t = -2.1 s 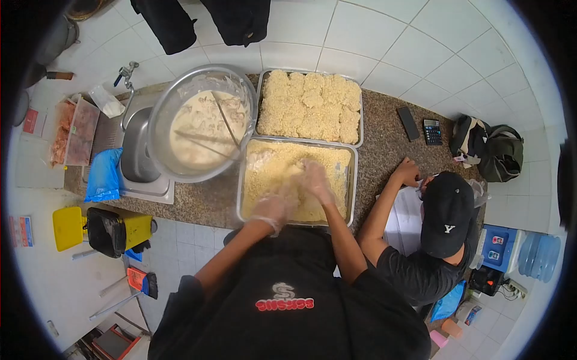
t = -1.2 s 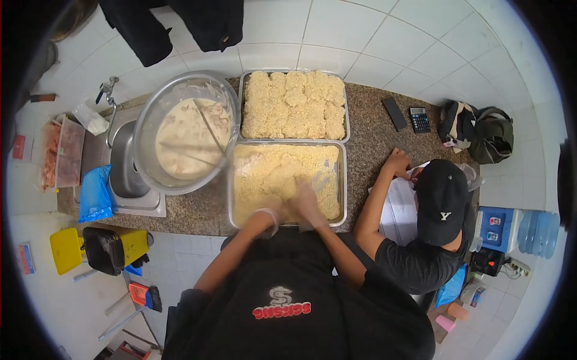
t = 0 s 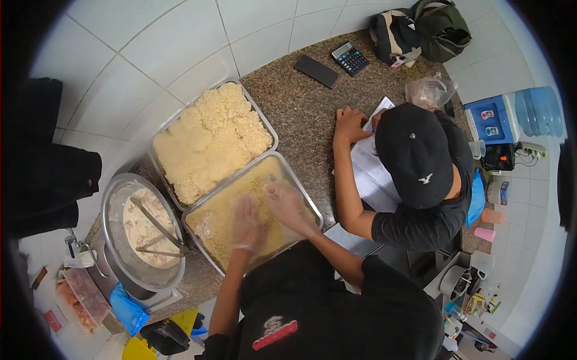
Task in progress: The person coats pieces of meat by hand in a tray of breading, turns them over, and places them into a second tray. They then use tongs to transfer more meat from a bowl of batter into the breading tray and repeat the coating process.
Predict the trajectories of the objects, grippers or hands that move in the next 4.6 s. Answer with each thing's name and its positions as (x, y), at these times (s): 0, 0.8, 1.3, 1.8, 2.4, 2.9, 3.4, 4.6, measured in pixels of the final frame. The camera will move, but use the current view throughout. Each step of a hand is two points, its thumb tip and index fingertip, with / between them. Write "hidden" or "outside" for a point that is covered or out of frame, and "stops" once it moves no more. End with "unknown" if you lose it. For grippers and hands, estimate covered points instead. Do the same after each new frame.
breaded meat piece: (259, 212) hidden hidden (230, 232) (196, 144) (178, 139) (191, 130) (196, 138)
left hand: (265, 220)/(251, 200) (260, 242)/(251, 233) (262, 252)/(249, 236) (230, 240)/(216, 228) (190, 157)/(190, 153) (183, 167)/(178, 162) (182, 124)/(177, 125) (231, 250)/(220, 248)
right hand: (268, 194)/(270, 186) (242, 219)/(248, 211) (243, 223)/(247, 215) (226, 250)/(221, 232) (175, 139)/(172, 125) (163, 125)/(158, 120) (254, 193)/(254, 190) (216, 227)/(217, 208)

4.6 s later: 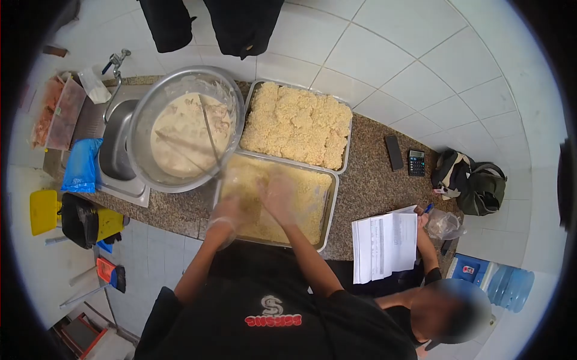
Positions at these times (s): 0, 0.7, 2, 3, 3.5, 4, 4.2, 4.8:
breaded meat piece: (234, 179) (276, 191) hidden hidden (280, 194) (271, 201) (271, 201) (282, 197)
left hand: (247, 210)/(237, 201) (257, 214)/(250, 193) (276, 187)/(273, 185) (287, 173)/(283, 171) (277, 171)/(276, 166) (235, 186)/(236, 188) (253, 226)/(242, 220) (271, 215)/(271, 201)
right hand: (255, 184)/(268, 172) (270, 205)/(281, 191) (313, 197)/(315, 190) (318, 198)/(317, 193) (282, 199)/(295, 199) (273, 221)/(293, 213) (268, 240)/(289, 227) (293, 196)/(302, 189)

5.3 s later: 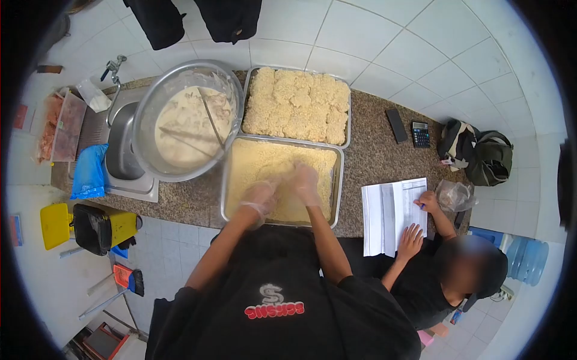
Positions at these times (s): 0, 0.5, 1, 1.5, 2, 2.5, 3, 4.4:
breaded meat piece: (287, 178) (284, 168) (282, 162) (276, 87) (270, 84) (275, 74) hidden hidden
left hand: (277, 195)/(276, 180) (263, 184)/(264, 174) (259, 164)/(259, 153) (250, 70)/(254, 68) (251, 63)/(255, 73) (263, 69)/(259, 67) (278, 165)/(267, 177) (216, 199)/(219, 196)
right hand: (282, 172)/(295, 164) (286, 172)/(298, 163) (288, 167)/(294, 158) (281, 88)/(279, 79) (269, 85)/(268, 75) (275, 77)/(281, 68) (315, 197)/(313, 196) (265, 172)/(265, 172)

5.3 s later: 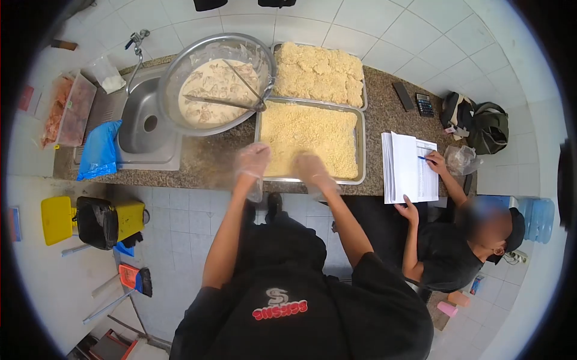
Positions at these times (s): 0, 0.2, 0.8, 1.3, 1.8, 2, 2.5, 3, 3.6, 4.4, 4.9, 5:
small clumps of breading: hidden hidden hidden hidden (282, 134) (290, 134) (266, 137) (279, 136) (293, 136) (83, 222) hidden hidden
left hand: (268, 150)/(268, 150) (268, 145)/(268, 146) (254, 145)/(252, 144) (253, 145)/(252, 144) (277, 121)/(276, 123) (288, 116)/(296, 119) (265, 122)/(267, 130) (282, 128)/(290, 131) (294, 123)/(293, 134) (82, 219)/(85, 220) (104, 228)/(101, 224) (104, 225)/(102, 222)
right hand: (293, 165)/(297, 167) (289, 161)/(293, 162) (265, 155)/(267, 152) (284, 135)/(284, 138) (290, 131)/(292, 133) (293, 130)/(293, 124) (290, 168)/(293, 164) (296, 141)/(295, 136) (325, 133)/(328, 129) (250, 176)/(261, 163) (283, 187)/(285, 186) (282, 174)/(285, 175)

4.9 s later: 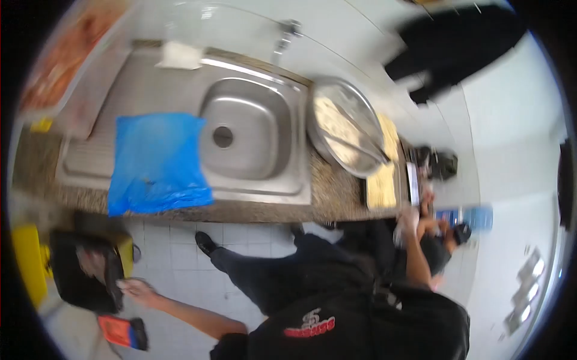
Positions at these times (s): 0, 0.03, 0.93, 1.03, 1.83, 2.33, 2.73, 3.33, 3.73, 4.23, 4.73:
metal tongs: (354, 139) (354, 139) (329, 132) (344, 141) (378, 134) (381, 144) (379, 138) (378, 159) (386, 164) (385, 157) (411, 150)
left hand: (123, 289)/(119, 283) (129, 286)/(128, 282) (325, 132)/(322, 127) (323, 135)/(319, 130) (346, 138)/(343, 134) (345, 137)/(342, 133) (342, 138)/(340, 134) (338, 138)/(335, 135) stops
right hand: (401, 211)/(399, 210) (406, 203)/(402, 204) (329, 132)/(338, 125) (346, 136)/(349, 132) (382, 137)/(382, 139) (393, 155)/(397, 159) (387, 146)/(389, 149) (388, 164)/(390, 167) (392, 172)/(395, 168) (396, 163)/(397, 165) (427, 163)/(427, 171)

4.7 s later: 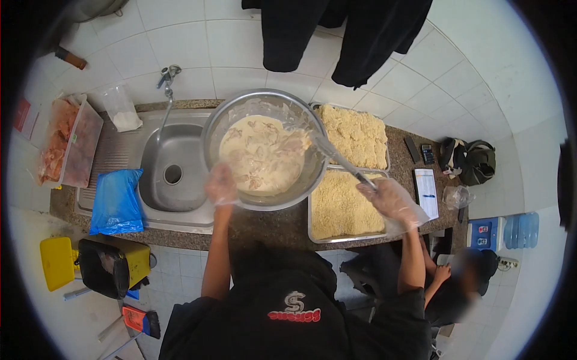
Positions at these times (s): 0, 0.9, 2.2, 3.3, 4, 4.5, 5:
metal tongs: (347, 165) (351, 196) (267, 160) (343, 159) (395, 195) (387, 192) (319, 161)
battered meat piece: hidden hidden hidden (299, 142) (369, 197) stops
left hand: (225, 167)/(223, 165) (164, 284)/(221, 245) (188, 175)/(193, 177) (210, 160)/(200, 167) (213, 157)/(209, 165) (215, 158)/(212, 166) (216, 168)/(200, 166)
right hand: (360, 187)/(376, 197) (363, 221)/(381, 222) (270, 165)/(285, 163) (347, 169)/(359, 176) (402, 218)/(411, 228) (392, 213)/(405, 221) (315, 165)/(320, 167)

